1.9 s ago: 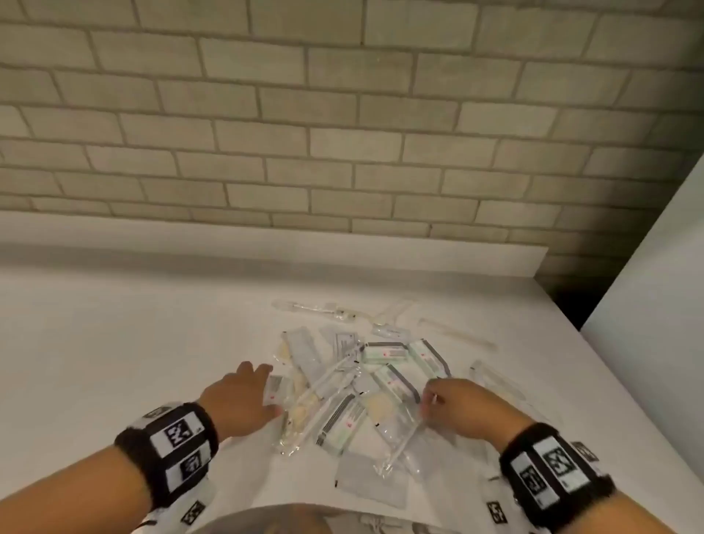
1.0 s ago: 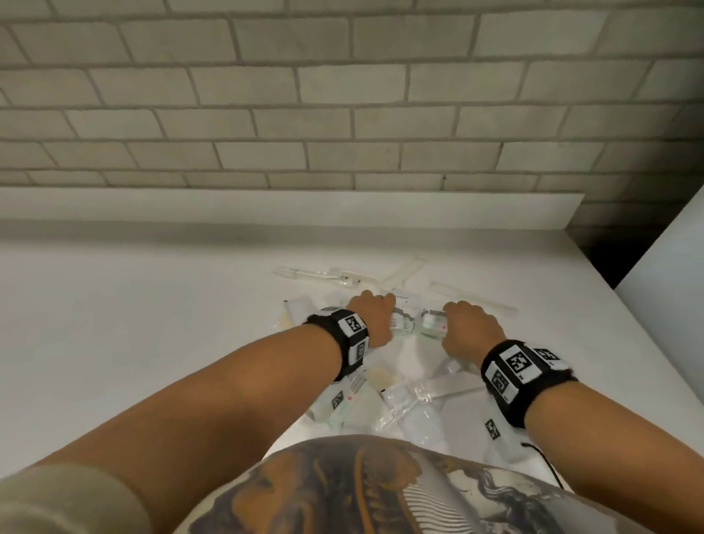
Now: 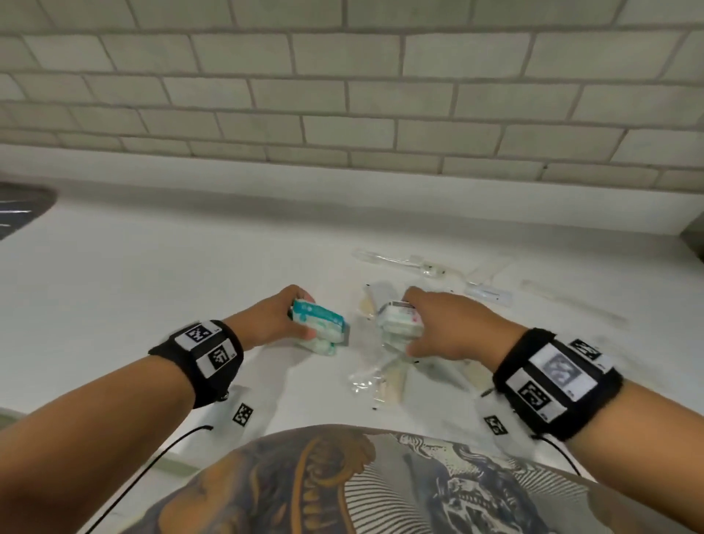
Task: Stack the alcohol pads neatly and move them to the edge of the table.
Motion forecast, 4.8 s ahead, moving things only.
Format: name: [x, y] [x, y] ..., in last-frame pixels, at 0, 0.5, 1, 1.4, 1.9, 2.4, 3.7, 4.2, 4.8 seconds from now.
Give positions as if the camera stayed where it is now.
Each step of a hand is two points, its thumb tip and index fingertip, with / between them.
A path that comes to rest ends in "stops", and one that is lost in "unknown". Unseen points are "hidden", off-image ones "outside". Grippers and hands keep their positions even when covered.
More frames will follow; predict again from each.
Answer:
teal and white wipe pack: [319, 322] [300, 331] [274, 332] [271, 332] [290, 337] [291, 339] [287, 340] [286, 340] [271, 339]
teal and white wipe pack: [400, 319] [354, 321] [315, 322] [326, 323] [313, 308] [291, 329] [286, 331] [285, 331] [271, 331]
teal and white wipe pack: hidden hidden hidden hidden hidden [353, 297] [285, 318] [285, 317] [270, 321]
teal and white wipe pack: hidden hidden hidden [369, 296] [369, 296] hidden [359, 311] [336, 326] [270, 307]
left hand: [313, 337]/[312, 311] [280, 354]/[285, 328] [258, 345]/[271, 318] [267, 329]/[259, 329] [273, 348]/[289, 306] [281, 348]/[284, 324] [280, 338]/[278, 321] [279, 339]/[279, 319] [273, 335]/[286, 285]
right hand: [407, 349]/[403, 312] [324, 325]/[328, 269] [324, 307]/[328, 290] [326, 336]/[336, 309] [330, 322]/[328, 305] [343, 316]/[365, 276] [373, 339]/[377, 296] [339, 325]/[353, 311] [279, 323]/[287, 287]

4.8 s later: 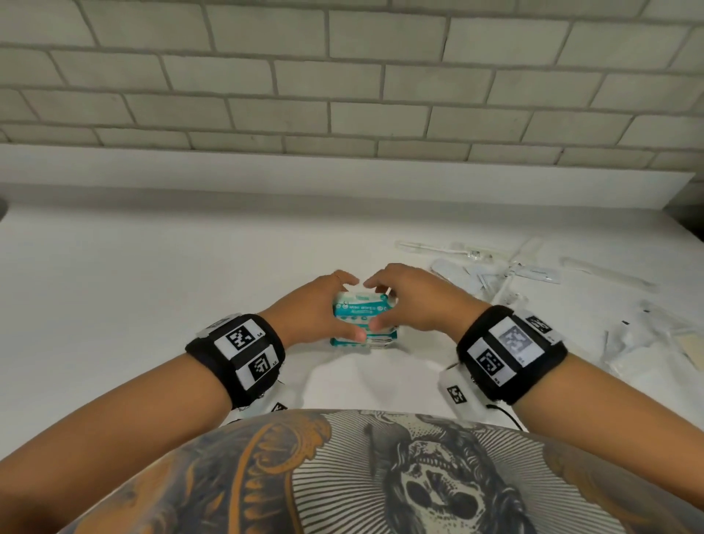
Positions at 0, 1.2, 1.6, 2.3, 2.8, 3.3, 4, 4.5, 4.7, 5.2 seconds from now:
teal and white wipe pack: [363, 341] [366, 342] [366, 342] [368, 344] [368, 296] [368, 295] [368, 295] [367, 294] [363, 296] [371, 322]
teal and white wipe pack: [363, 333] [375, 331] [366, 333] [368, 336] [369, 306] [369, 305] [370, 305] [368, 304] [365, 305] [371, 314]
teal and white wipe pack: [361, 322] [376, 321] [367, 324] [368, 329] [371, 316] [370, 316] [371, 316] [370, 315] [367, 316] [371, 306]
teal and white wipe pack: [363, 306] [374, 309] [371, 311] [368, 320] [372, 328] [371, 328] [373, 328] [371, 327] [369, 327] [371, 299]
teal and white wipe pack: hidden [430, 315] [382, 278] [368, 304] [374, 344] [373, 343] [374, 343] [373, 343] [370, 343] [371, 283]
left hand: [364, 337]/[360, 282] [373, 333]/[369, 301] [364, 296]/[344, 280] [370, 312]/[342, 291] [362, 362]/[333, 283] [367, 369]/[342, 294] [373, 365]/[344, 292] [363, 365]/[336, 274] [365, 365]/[346, 273] [368, 290]/[354, 299]
right hand: [371, 323]/[365, 284] [423, 324]/[434, 307] [387, 286]/[380, 258] [366, 321]/[371, 290] [390, 372]/[397, 278] [378, 365]/[398, 295] [377, 366]/[393, 298] [392, 370]/[383, 275] [385, 367]/[371, 280] [375, 298]/[379, 277]

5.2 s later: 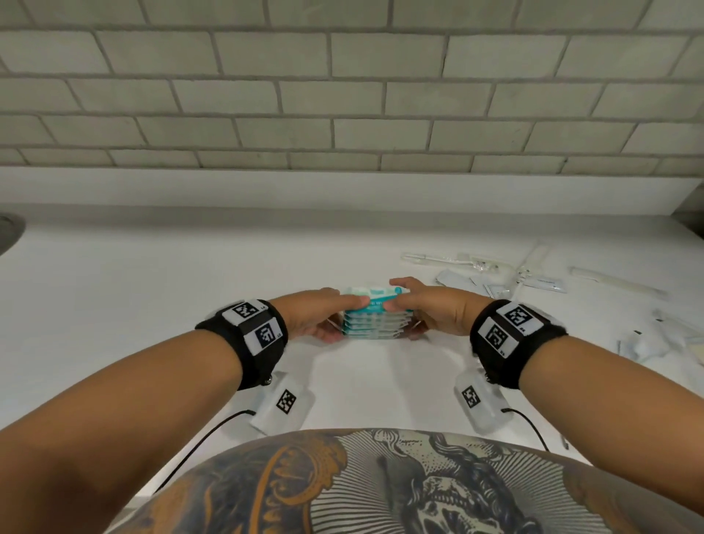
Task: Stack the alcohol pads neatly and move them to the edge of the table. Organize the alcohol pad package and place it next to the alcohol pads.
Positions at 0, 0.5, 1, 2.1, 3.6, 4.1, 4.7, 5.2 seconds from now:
teal and white wipe pack: [376, 335] [374, 334] [367, 320] [347, 212] stops
teal and white wipe pack: [376, 327] [374, 327] [367, 311] [347, 205] stops
teal and white wipe pack: [376, 319] [375, 318] [368, 302] [348, 199] stops
teal and white wipe pack: [376, 312] [376, 309] [369, 294] [348, 193] stops
teal and white wipe pack: [376, 296] [377, 294] [370, 279] [348, 184] stops
bunch of flat white sachets: [462, 286] [462, 286] [462, 286] [462, 286] [462, 286] [462, 286] [462, 286] [462, 308]
left hand: [373, 303]/[360, 312] [360, 285]/[357, 310] [353, 272]/[357, 295] [332, 175]/[343, 202] [328, 194]/[332, 185] [321, 177]/[330, 192] [417, 256]/[414, 248] [457, 318]/[443, 318]
right hand: [380, 311]/[384, 289] [394, 283]/[387, 313] [385, 270]/[378, 297] [357, 172]/[353, 198] [367, 207]/[359, 198] [377, 201]/[379, 188] [519, 280]/[504, 271] [601, 344]/[574, 315]

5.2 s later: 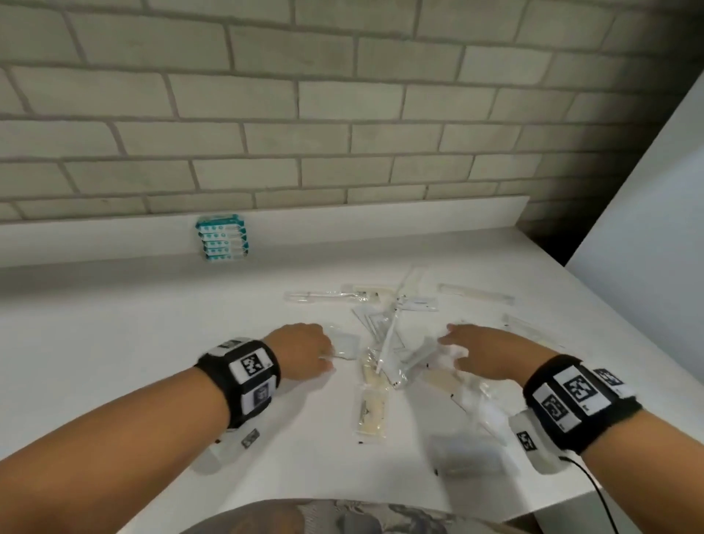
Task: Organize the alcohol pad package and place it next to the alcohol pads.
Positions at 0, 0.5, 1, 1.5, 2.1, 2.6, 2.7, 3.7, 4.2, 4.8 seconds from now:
bunch of flat white sachets: [342, 345] [338, 352] [352, 341] [395, 323] [382, 324] [371, 315] [363, 307] [477, 351] [417, 307] [431, 317]
flat white sachets: hidden [472, 373] [458, 369] [459, 361] [457, 361] [447, 453] [448, 448] [579, 328] [543, 335] [533, 345]
flat white sachet: [468, 455] [468, 455] [468, 455] [468, 455] [468, 455] [452, 465] [453, 457] hidden hidden hidden
left hand: [333, 360]/[324, 358] [341, 376]/[326, 338] [359, 356]/[337, 351] [394, 334]/[385, 322] [391, 343]/[366, 318] [378, 325]/[360, 325] [367, 318]/[365, 326] [486, 359]/[467, 335] [422, 320]/[403, 294] [435, 331]/[424, 325]
right hand: [456, 363]/[436, 336] [486, 366]/[477, 332] [471, 391]/[462, 354] [463, 380]/[467, 347] [469, 380]/[465, 353] [473, 462]/[455, 434] [474, 446]/[446, 422] [581, 346]/[582, 340] [551, 355]/[544, 338] [552, 371]/[537, 342]

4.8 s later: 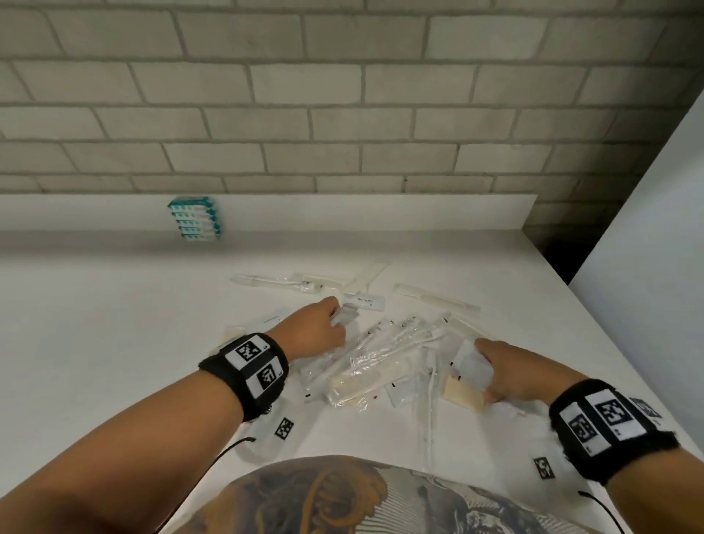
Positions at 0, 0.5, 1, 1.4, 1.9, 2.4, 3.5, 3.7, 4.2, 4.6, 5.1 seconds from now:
bunch of flat white sachets: [343, 314] [367, 299] [268, 298] [217, 283] [223, 269] [216, 293] [191, 267] [214, 272] [206, 273] [199, 275] [208, 278]
flat white sachets: [472, 363] [380, 283] [332, 270] [269, 278] [259, 296] [278, 250] [297, 271] [265, 278] [260, 276] [252, 273] [247, 286]
left hand: [345, 330]/[340, 322] [367, 273]/[392, 285] [279, 281]/[300, 281] [244, 298]/[254, 281] [246, 278]/[250, 276] [216, 243]/[254, 269] [214, 266]/[213, 273] [235, 277]/[239, 283] [224, 275]/[238, 260] [211, 254]/[235, 271] [238, 287]/[245, 279]
right hand: [486, 398]/[479, 362] [361, 302]/[373, 259] [326, 275]/[326, 273] [314, 278]/[274, 244] [255, 315]/[266, 301] [272, 258]/[266, 251] [290, 273]/[293, 270] [259, 280]/[263, 277] [244, 285]/[256, 254] [250, 271]/[236, 270] [276, 287]/[259, 294]

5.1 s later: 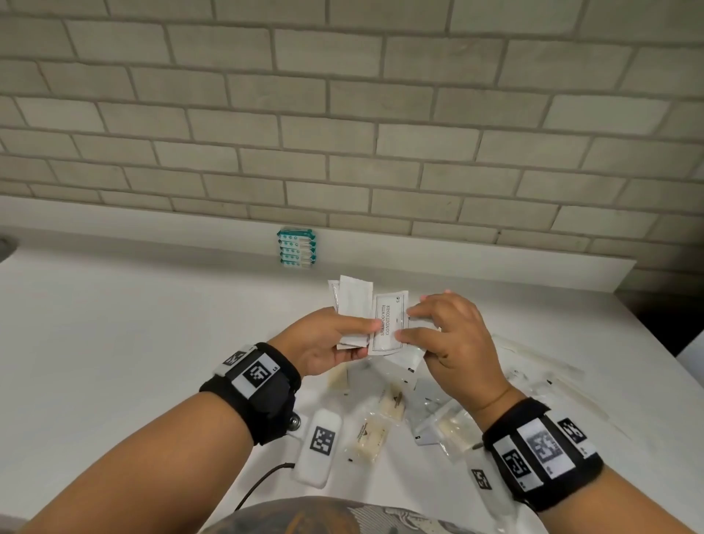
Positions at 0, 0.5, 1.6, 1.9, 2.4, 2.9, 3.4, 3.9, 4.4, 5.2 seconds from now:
bunch of flat white sachets: [353, 310] [355, 283] [364, 305] [335, 279] [341, 279] [344, 288] [369, 297] [370, 312] [370, 313] [298, 329]
flat white sachets: [391, 323] [412, 307] [404, 305] [413, 320] [419, 316] [403, 293] [373, 297] [372, 314] [373, 315] [298, 329]
left hand: [381, 323]/[385, 316] [390, 309]/[396, 299] [390, 311]/[400, 314] [364, 294]/[373, 288] [360, 303]/[368, 281] [352, 276]/[369, 269] [389, 283]/[401, 280] [391, 294]/[403, 286] [393, 299]/[401, 297] [293, 300]/[292, 303]
right hand: [423, 328]/[401, 332] [402, 306]/[395, 290] [388, 315]/[384, 291] [402, 338]/[388, 320] [407, 316]/[402, 298] [388, 296]/[388, 264] [366, 303]/[372, 270] [363, 375]/[360, 251] [363, 357]/[349, 251] [307, 328]/[311, 336]

